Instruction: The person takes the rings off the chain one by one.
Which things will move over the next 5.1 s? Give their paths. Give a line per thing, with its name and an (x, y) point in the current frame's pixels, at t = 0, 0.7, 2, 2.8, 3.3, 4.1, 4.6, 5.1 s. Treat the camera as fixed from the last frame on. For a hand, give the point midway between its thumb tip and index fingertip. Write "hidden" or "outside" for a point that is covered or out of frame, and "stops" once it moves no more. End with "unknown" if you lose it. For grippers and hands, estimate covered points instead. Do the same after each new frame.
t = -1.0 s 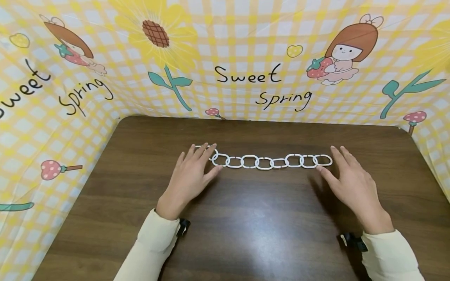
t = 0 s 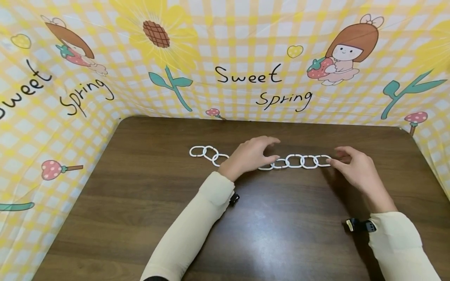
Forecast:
white plastic ring chain: (267, 165) (267, 165) (252, 160) stops
left hand: (271, 150) (291, 152) (298, 157) (299, 158) (298, 156) stops

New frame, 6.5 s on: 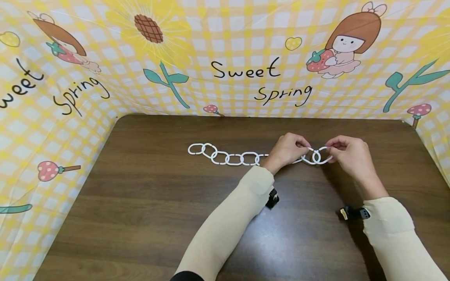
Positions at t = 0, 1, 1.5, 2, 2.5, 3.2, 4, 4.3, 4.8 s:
white plastic C-ring: (323, 155) (320, 156) (320, 156) (326, 152) (334, 148) (347, 141) (352, 140) stops
right hand: (318, 148) (313, 147) (315, 146) (321, 144) (330, 142) (345, 137) (348, 138) stops

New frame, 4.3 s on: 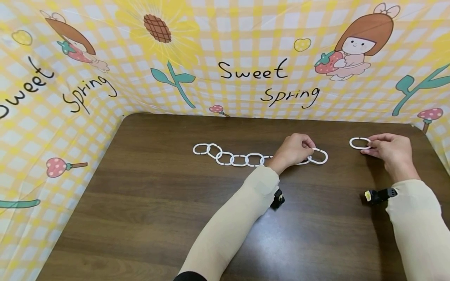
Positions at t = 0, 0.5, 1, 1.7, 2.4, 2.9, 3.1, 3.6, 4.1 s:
right hand: (356, 141) (356, 141) (356, 142) (337, 150) (320, 152) stops

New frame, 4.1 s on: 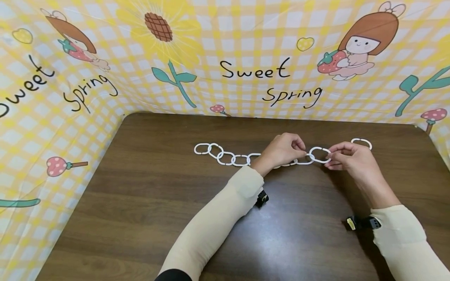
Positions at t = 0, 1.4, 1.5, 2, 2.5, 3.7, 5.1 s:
white plastic C-ring: (321, 155) (323, 155) (323, 156) (323, 158) (321, 159) (318, 162) (315, 162)
right hand: (319, 153) (321, 154) (321, 153) (320, 154) (317, 154) (314, 154) (308, 154)

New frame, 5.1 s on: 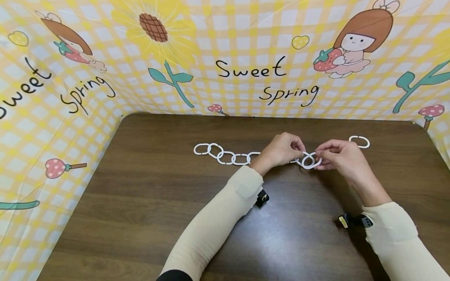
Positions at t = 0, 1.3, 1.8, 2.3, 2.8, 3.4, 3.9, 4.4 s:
white plastic C-ring: (312, 161) (314, 162) (316, 161) (322, 159) (349, 156) (375, 155) stops
right hand: (306, 153) (310, 154) (313, 154) (319, 154) (347, 150) (373, 151) stops

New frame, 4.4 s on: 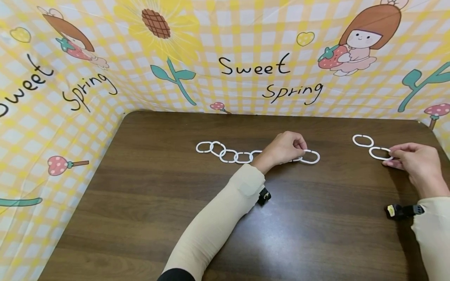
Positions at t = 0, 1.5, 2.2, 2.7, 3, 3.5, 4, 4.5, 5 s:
left hand: (295, 151) (295, 152) (294, 151) (293, 151) (293, 151) (293, 151) (293, 151) (292, 151) (284, 150)
right hand: (380, 150) (379, 151) (357, 145) (332, 150) (320, 154) (309, 155) (306, 154) stops

